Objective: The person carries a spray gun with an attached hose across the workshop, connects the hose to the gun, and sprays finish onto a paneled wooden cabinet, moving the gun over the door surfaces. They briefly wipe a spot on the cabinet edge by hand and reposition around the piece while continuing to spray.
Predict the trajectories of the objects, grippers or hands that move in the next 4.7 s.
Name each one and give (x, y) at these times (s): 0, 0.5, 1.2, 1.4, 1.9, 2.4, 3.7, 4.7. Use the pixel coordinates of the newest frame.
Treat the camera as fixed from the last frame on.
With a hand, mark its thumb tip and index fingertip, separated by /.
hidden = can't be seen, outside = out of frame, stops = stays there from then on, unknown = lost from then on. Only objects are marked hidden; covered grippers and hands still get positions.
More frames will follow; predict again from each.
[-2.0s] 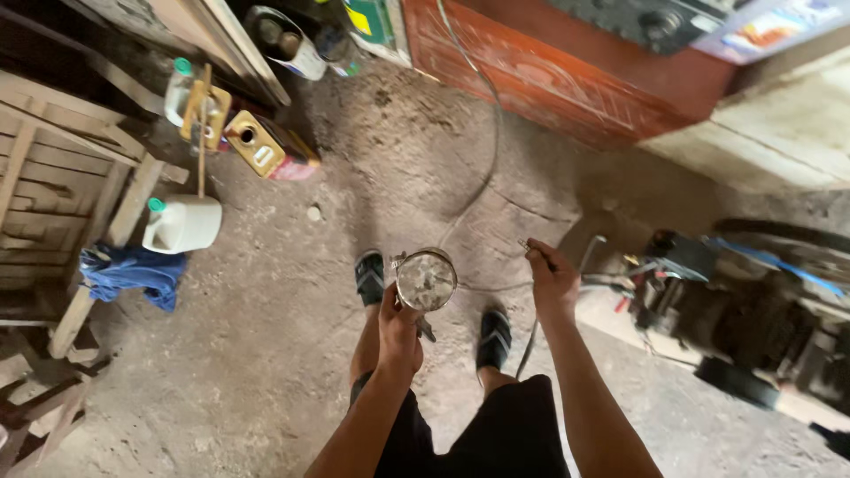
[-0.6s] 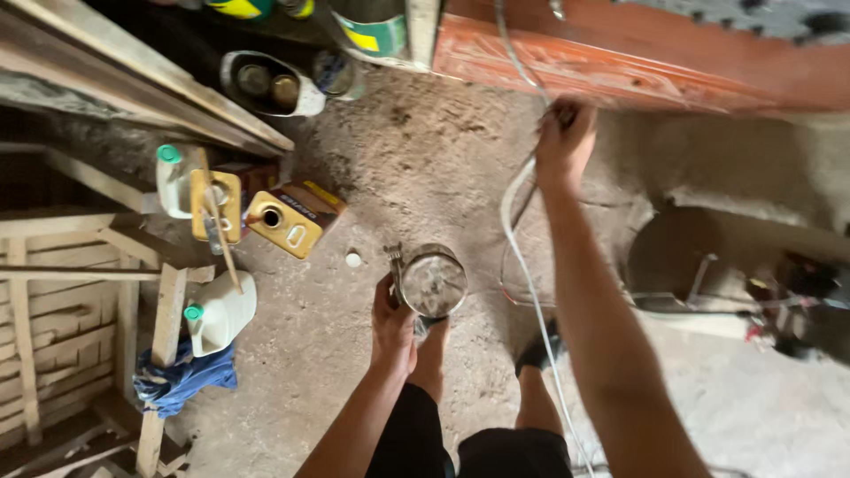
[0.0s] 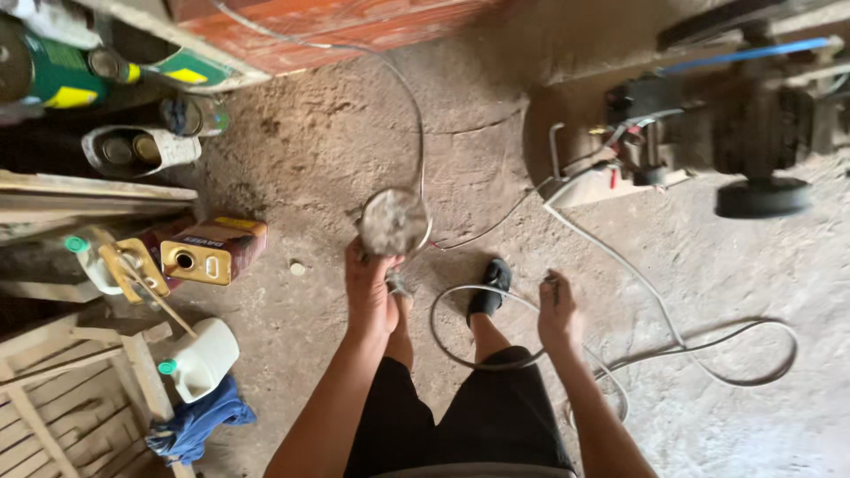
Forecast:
spray gun with paint-stained cup: (393, 228) (492, 250) outside outside outside outside outside outside
long gray air hose: (614, 376) (731, 462) outside outside outside outside outside (753, 451)
left hand: (392, 250)/(374, 235) (505, 300)/(491, 281) outside outside outside outside (619, 193)/(593, 184) (618, 270)/(608, 256)
right hand: (546, 285)/(551, 273) (590, 374)/(599, 344) outside outside outside outside outside outside

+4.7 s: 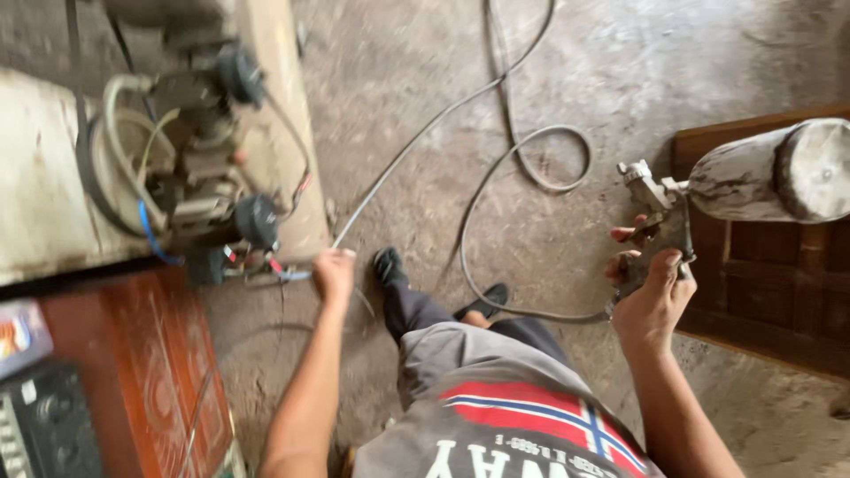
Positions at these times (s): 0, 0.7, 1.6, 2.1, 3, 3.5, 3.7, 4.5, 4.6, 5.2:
spray gun with paint-stained cup: (711, 190) outside outside outside outside outside outside outside outside outside
long gray air hose: (471, 206) (728, 204) (780, 141) (748, 123) (760, 140) (809, 139) (821, 128) (672, 175) (686, 191) (794, 290)
left hand: (353, 247)/(343, 250) (723, 345)/(728, 348) (719, 386)/(713, 382) (725, 357)/(714, 356) (707, 351)/(702, 345) (729, 329)/(714, 319) (744, 337)/(734, 332) (550, 277)/(551, 275) (560, 278)/(563, 274) outside
right hand: (678, 254)/(644, 227) (820, 343)/(798, 307) outside/(808, 376) outside/(789, 343) (833, 376)/(779, 331) outside/(832, 311) outside outside outside outside

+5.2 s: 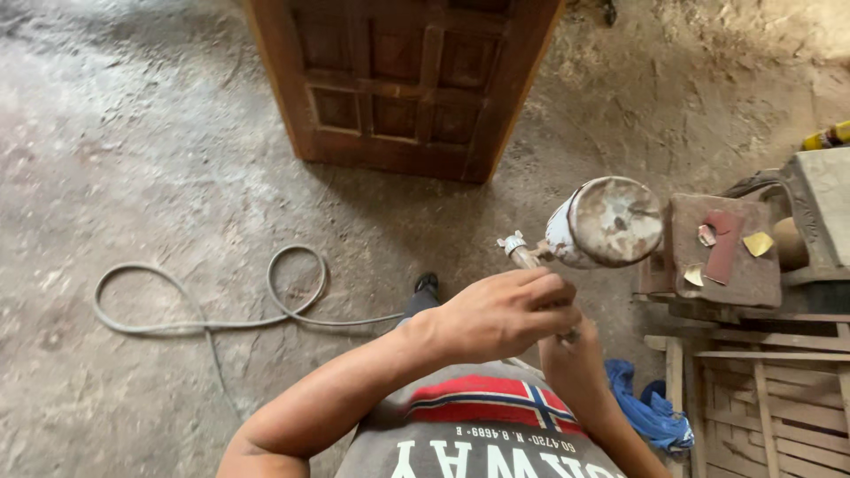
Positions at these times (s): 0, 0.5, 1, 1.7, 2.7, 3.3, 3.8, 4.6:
spray gun with paint-stained cup: (578, 234) (629, 125) outside outside outside outside (666, 6) outside
long gray air hose: (295, 317) (316, 206) (368, 155) (467, 129) (424, 109) (417, 105) (396, 143) (402, 137)
left hand: (551, 328)/(576, 321) (602, 157)/(626, 135) (608, 194)/(607, 179) (493, 146)/(484, 147) (493, 128)/(484, 128) (487, 137)/(478, 141) (478, 153)/(469, 156) (478, 173)/(468, 177)
right hand: (542, 322)/(538, 312) (590, 201)/(584, 199) outside/(701, 7) (713, 19)/(698, 27) outside/(672, 15) outside (629, 54)/(636, 61) (654, 44)/(659, 41)

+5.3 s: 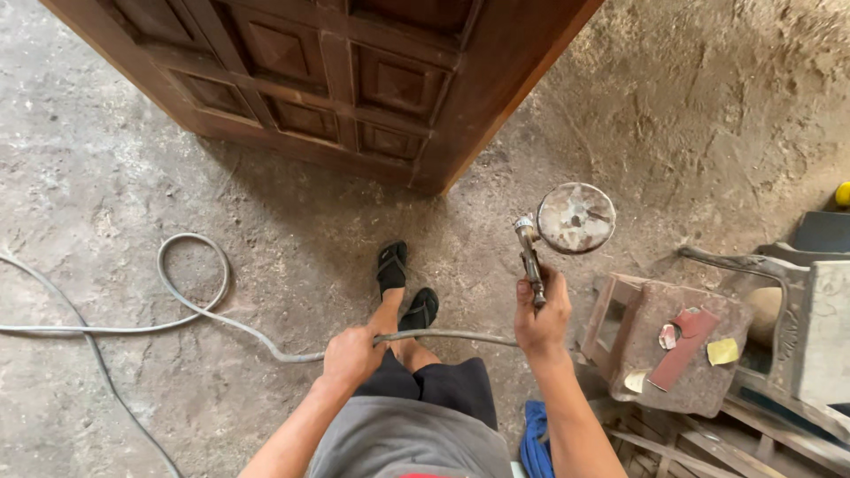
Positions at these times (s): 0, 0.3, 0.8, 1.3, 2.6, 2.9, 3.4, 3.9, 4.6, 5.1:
spray gun with paint-stained cup: (558, 228) (608, 244) (620, 286) (520, 273) (459, 269) (463, 274) (492, 306) (469, 283) (491, 270) (550, 257)
long gray air hose: (252, 332) (261, 340) (271, 333) (271, 327) (275, 328) (272, 331) (275, 331) (276, 333) (257, 345) (230, 376)
left hand: (386, 344)/(375, 338) (394, 350)/(380, 347) (393, 342)/(383, 337) (388, 360)/(377, 356) (367, 371)/(364, 363) (357, 376)/(356, 368) (357, 377)/(355, 371) (358, 377)/(357, 369) (350, 383)/(348, 376) (344, 389)/(339, 380)
right hand: (522, 279)/(538, 268) (554, 296)/(557, 279) (552, 319)/(564, 287) (487, 301)/(506, 280) (442, 290)/(456, 284) (442, 298)/(458, 292) (461, 329)/(474, 314) (447, 307)/(464, 296) (464, 304)/(478, 296) (504, 309)/(518, 297)

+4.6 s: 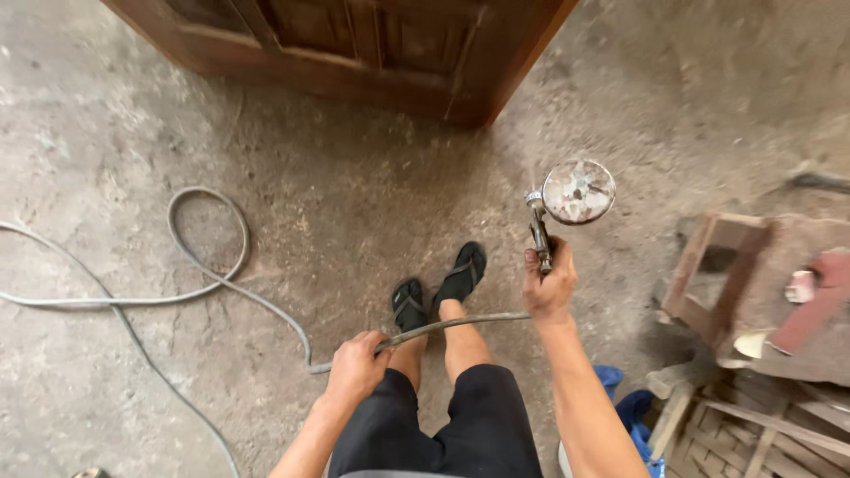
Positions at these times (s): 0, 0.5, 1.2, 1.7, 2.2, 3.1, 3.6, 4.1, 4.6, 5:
spray gun with paint-stained cup: (564, 202) (691, 153) (604, 151) outside hidden hidden hidden hidden hidden hidden
long gray air hose: (272, 308) (231, 348) (238, 340) (150, 352) (32, 305) outside hidden hidden hidden hidden
left hand: (389, 350)/(385, 342) (381, 359)/(375, 348) (393, 343)/(386, 334) (395, 283)/(387, 268) (414, 204)/(411, 179) (475, 118)/(466, 86) (693, 204)/(720, 132) unknown
right hand: (528, 247)/(545, 238) (612, 241)/(626, 225) (568, 222)/(584, 216) outside unknown

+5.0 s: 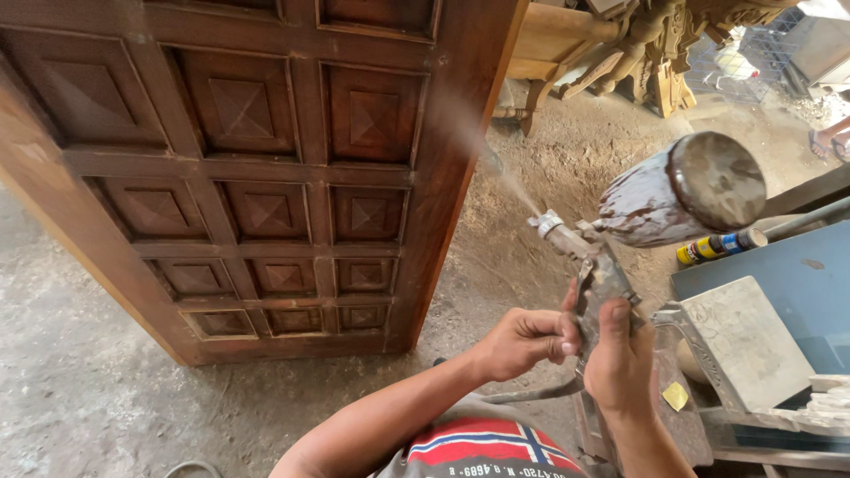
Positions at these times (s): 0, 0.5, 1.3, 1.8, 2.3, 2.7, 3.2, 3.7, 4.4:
spray gun with paint-stained cup: (637, 219) (707, 129) (623, 120) outside outside outside outside outside hidden
long gray air hose: (529, 396) (557, 341) (438, 338) (459, 305) (477, 311) (514, 245) (551, 210) (601, 126) outside
left hand: (572, 350)/(571, 351) (529, 379)/(522, 371) (394, 357)/(390, 354) (408, 336)/(405, 329) (407, 327)/(405, 317) (422, 270)/(416, 254) (445, 215)/(434, 193) (475, 127)/(463, 101) outside
right hand: (621, 303)/(575, 291) (658, 214)/(612, 216) (594, 195)/(588, 213) (708, 31)/(676, 60) (666, 85)/(650, 123) outside outside outside unknown

